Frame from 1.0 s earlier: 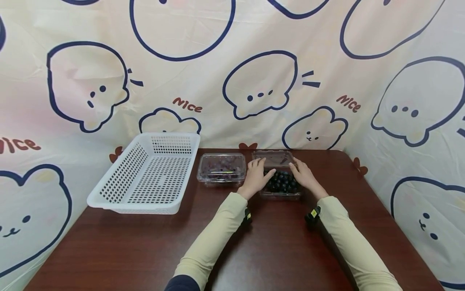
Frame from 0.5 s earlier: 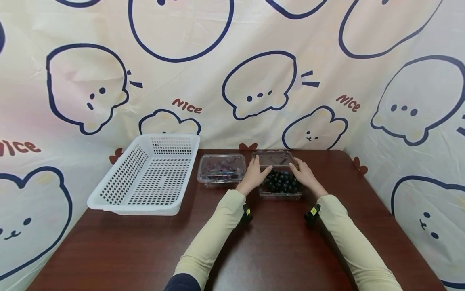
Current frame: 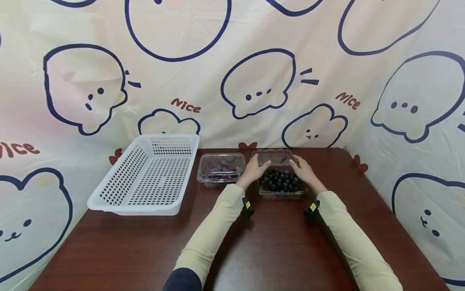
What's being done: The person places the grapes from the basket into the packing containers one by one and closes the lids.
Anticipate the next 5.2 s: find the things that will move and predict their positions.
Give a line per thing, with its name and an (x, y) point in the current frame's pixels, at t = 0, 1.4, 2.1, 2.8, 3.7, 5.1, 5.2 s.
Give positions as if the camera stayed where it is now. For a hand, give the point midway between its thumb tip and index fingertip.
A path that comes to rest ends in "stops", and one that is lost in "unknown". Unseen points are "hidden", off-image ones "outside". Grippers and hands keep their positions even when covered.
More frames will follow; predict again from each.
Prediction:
left hand: (258, 157) (255, 151) (252, 150) (251, 149) stops
right hand: (288, 157) (289, 153) (294, 150) (297, 149) (300, 146) (303, 143) (303, 143)

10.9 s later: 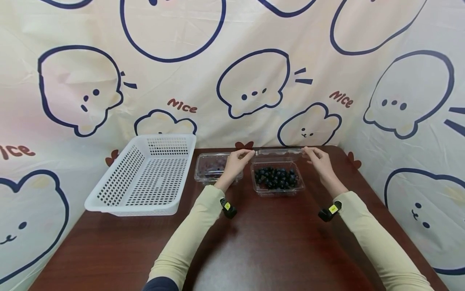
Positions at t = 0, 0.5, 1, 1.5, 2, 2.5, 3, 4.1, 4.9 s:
left hand: (250, 152) (251, 153) (251, 155) (252, 158) (252, 160) (252, 162) (251, 163) (252, 166) (249, 169)
right hand: (299, 149) (299, 151) (299, 154) (299, 155) (299, 157) (299, 159) (300, 161) (300, 164) (300, 167)

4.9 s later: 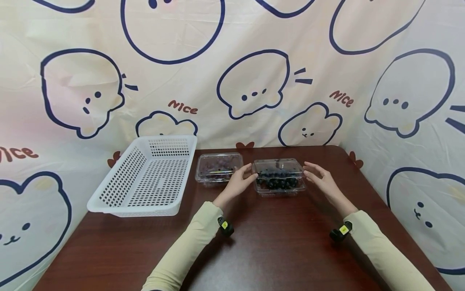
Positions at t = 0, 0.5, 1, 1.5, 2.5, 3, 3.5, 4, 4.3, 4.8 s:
left hand: (249, 169) (248, 173) (249, 176) (249, 178) (251, 182) stops
right hand: (301, 167) (301, 170) (301, 173) (301, 174) (300, 179) stops

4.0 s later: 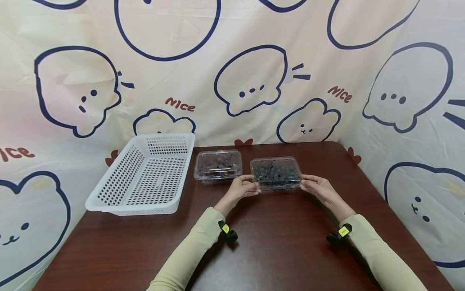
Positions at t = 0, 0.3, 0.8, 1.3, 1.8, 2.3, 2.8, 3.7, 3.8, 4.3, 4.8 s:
clear plastic clamshell container of black grapes: (276, 174) (276, 173) (276, 173) (276, 173) (276, 173) (275, 173) (274, 171) (272, 167) stops
left hand: (251, 181) (251, 180) (251, 180) (250, 178) (251, 176) (261, 179) (260, 178) (258, 173) (257, 173) unknown
right hand: (297, 179) (297, 179) (297, 178) (298, 176) (297, 173) (286, 179) (286, 178) (283, 173) unknown

